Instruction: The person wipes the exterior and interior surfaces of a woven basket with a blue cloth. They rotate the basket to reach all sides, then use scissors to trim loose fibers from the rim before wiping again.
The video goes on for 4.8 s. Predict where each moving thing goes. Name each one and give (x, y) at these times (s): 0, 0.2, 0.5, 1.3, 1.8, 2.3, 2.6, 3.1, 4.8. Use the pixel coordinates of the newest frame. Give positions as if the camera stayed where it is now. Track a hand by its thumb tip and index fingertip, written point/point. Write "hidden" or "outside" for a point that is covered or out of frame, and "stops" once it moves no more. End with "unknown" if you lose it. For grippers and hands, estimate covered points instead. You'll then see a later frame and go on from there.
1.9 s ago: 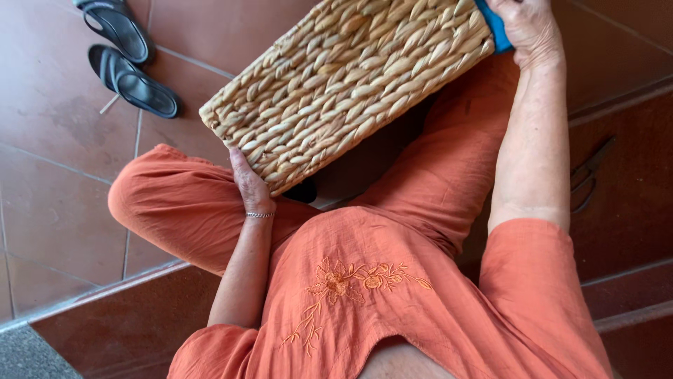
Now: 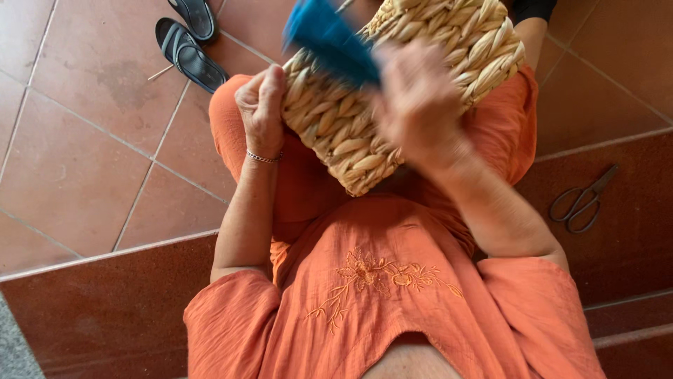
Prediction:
woven basket: (384, 89) (377, 90) (381, 72) (385, 44) (446, 81) (466, 145) (479, 138) (489, 123) (381, 120)
blue cloth: (331, 44) (306, 81) (275, 124) (294, 86) (569, 16) (602, 141) (631, 140) (642, 119) (580, 115)
left hand: (273, 71)/(283, 95) (273, 72)/(277, 100) (250, 52)/(263, 80) (240, 43)/(258, 57) (369, 118)/(383, 118) (451, 182)/(454, 186) (469, 184)/(462, 184) (462, 152)/(459, 154) (292, 99)/(281, 87)

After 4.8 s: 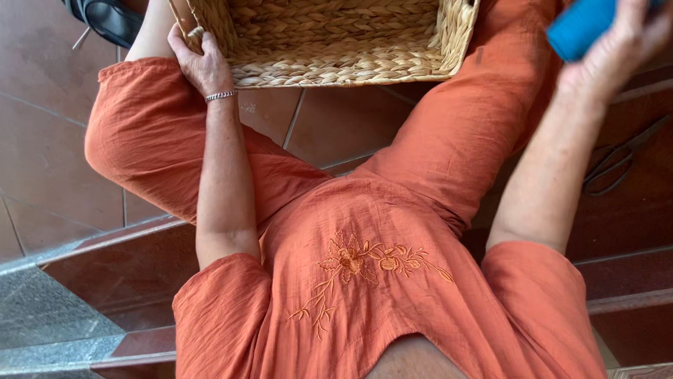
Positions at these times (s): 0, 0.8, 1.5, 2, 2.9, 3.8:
woven basket: (331, 37) (303, 48) (308, 45) (295, 50) (290, 52) (287, 56)
blue cloth: (584, 26) (529, 102) stops
dark metal scissors: (623, 156) (623, 156) (581, 157) (430, 44) (394, 25) outside
left hand: (204, 31)/(182, 17) (379, 68)/(378, 63) (376, 69)/(381, 56) (383, 63)/(383, 60) (403, 70)/(398, 67) (336, 40)/(341, 43)
right hand: outside (590, 177)/(618, 166) (602, 159)/(625, 157) (472, 147)/(508, 97) (436, 131)/(453, 79) (444, 123)/(460, 53)

